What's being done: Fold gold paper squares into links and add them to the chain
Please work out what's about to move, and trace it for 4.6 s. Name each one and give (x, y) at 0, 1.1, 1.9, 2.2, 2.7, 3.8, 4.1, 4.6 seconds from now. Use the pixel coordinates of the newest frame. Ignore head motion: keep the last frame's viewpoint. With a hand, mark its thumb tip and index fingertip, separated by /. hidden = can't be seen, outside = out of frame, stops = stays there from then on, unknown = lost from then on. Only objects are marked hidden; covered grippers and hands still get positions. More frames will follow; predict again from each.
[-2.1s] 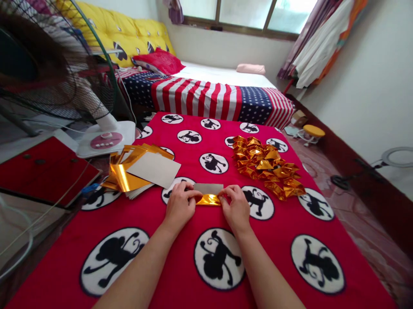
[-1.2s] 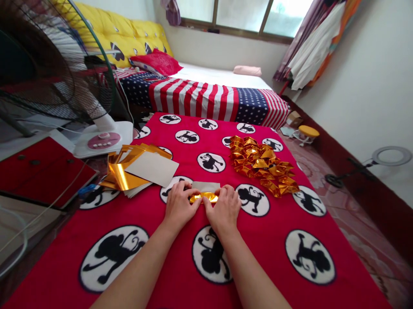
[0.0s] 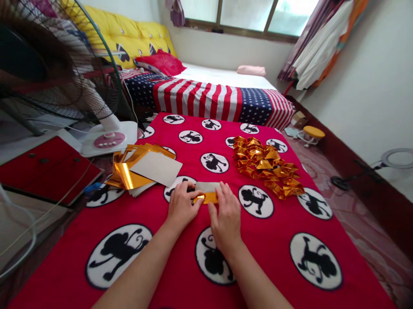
folded gold foil paper sheet: (207, 192) (210, 192) (207, 189) (209, 193) (211, 193) (207, 192) (210, 194) (217, 187)
left hand: (201, 197)/(202, 194) (216, 201)/(219, 189) (227, 218)/(227, 191) (207, 210)/(210, 189) (203, 207)/(209, 190) (240, 227)/(234, 194) (215, 219)/(210, 189) (203, 211)/(193, 180)
right hand: (211, 203)/(213, 189) (206, 218)/(214, 195) (211, 219)/(214, 195) (212, 215)/(215, 195) (173, 218)/(191, 187) (213, 218)/(212, 195) (211, 215)/(217, 192) (220, 212)/(231, 187)

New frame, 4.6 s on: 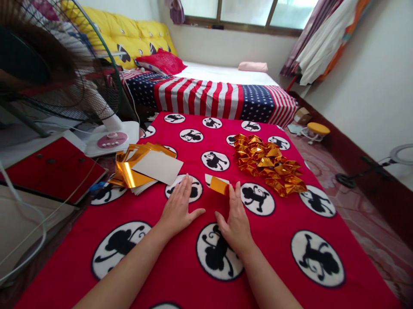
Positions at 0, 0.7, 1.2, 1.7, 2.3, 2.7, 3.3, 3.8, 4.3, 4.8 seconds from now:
folded gold foil paper sheet: (217, 185) (210, 189) (210, 192) (210, 188) (209, 186) stops
left hand: (204, 209)/(193, 178) (202, 197)/(199, 184) (202, 191)/(200, 189) (205, 195)/(210, 195) (207, 197)/(214, 194) (208, 196)/(215, 197) (205, 195)/(210, 200) (209, 198)/(211, 201) (207, 196)/(210, 198) (208, 194)/(208, 196)
right hand: (220, 210)/(231, 185) (225, 208)/(234, 185) (224, 194)/(224, 193) (227, 195)/(223, 191) (222, 196)/(217, 195) (221, 194)/(217, 195) (219, 196)/(220, 197) stops

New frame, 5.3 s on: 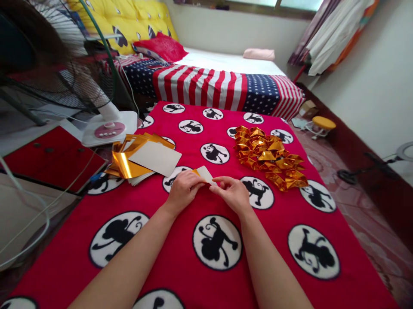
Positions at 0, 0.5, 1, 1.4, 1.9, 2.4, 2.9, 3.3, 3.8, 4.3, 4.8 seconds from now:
folded gold foil paper sheet: (203, 175) (206, 179) (207, 184) (207, 183) (207, 182) (209, 170) (202, 184) (206, 184) (188, 180) (196, 180) (204, 180)
left hand: (205, 183)/(207, 183) (200, 179)/(198, 165) (198, 177)/(195, 166) (203, 186)/(197, 163) (202, 183)/(202, 170) (198, 180)/(194, 160) (198, 181)/(200, 175) (195, 177)/(196, 178) (183, 172)/(189, 174) unknown
right hand: (211, 186)/(213, 183) (219, 179)/(221, 185) (219, 179)/(222, 183) (219, 178)/(222, 184) (220, 177)/(222, 183) (223, 177)/(218, 176) (216, 184)/(219, 190) (223, 179)/(218, 173) (222, 180)/(214, 177) (227, 176)/(219, 174) (216, 180)/(217, 169)

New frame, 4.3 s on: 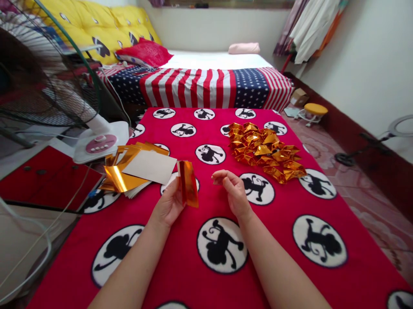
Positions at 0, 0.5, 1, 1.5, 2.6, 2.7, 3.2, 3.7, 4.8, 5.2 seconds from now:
folded gold foil paper sheet: (193, 185) (201, 183) (203, 190) (202, 180) stops
right hand: (223, 177)/(215, 176) (212, 183)/(212, 170) (212, 183)/(211, 181) (213, 187)/(207, 190) (218, 193)/(213, 193) (218, 193)/(213, 193) (217, 192)/(213, 193) (217, 192)/(213, 193) (211, 191)/(213, 193) (212, 191)/(211, 190)

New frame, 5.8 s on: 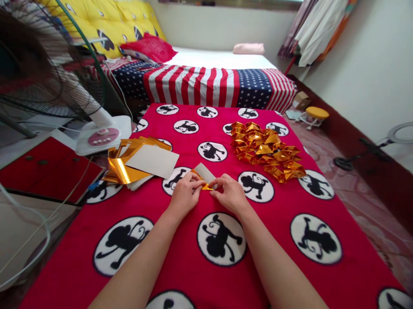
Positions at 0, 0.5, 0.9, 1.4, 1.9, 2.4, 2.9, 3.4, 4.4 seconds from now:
folded gold foil paper sheet: (204, 177) (203, 178) (203, 178) (204, 178) (204, 178) (205, 176) (206, 183) (210, 186) (206, 187)
left hand: (201, 186)/(208, 185) (200, 190)/(207, 185) (201, 190)/(208, 186) (201, 190)/(208, 186) (204, 188)/(208, 186) (200, 178)/(202, 179) (205, 181)/(206, 184) (207, 189)/(203, 168) (197, 179)/(202, 177)
right hand: (212, 191)/(209, 187) (212, 190)/(209, 187) (211, 189)/(209, 186) (211, 188)/(209, 187) (211, 187)/(209, 186) (214, 182)/(212, 177) (210, 183)/(209, 180) (219, 173)/(221, 172) (214, 176)/(216, 177)

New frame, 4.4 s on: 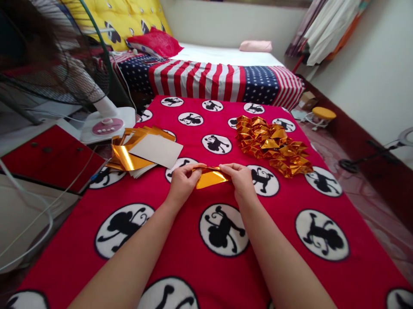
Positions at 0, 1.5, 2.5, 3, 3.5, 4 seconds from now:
folded gold foil paper sheet: (210, 177) (204, 157) (211, 173) stops
left hand: (201, 168)/(206, 167) (205, 168)/(206, 173) (204, 181)/(204, 180) (202, 184)/(205, 181) (203, 184)/(205, 181) (206, 180)/(205, 181)
right hand: (219, 166)/(220, 167) (210, 173)/(204, 175) (214, 187)/(209, 188) (210, 186)/(209, 187) (212, 181)/(214, 184) (212, 181)/(214, 185)

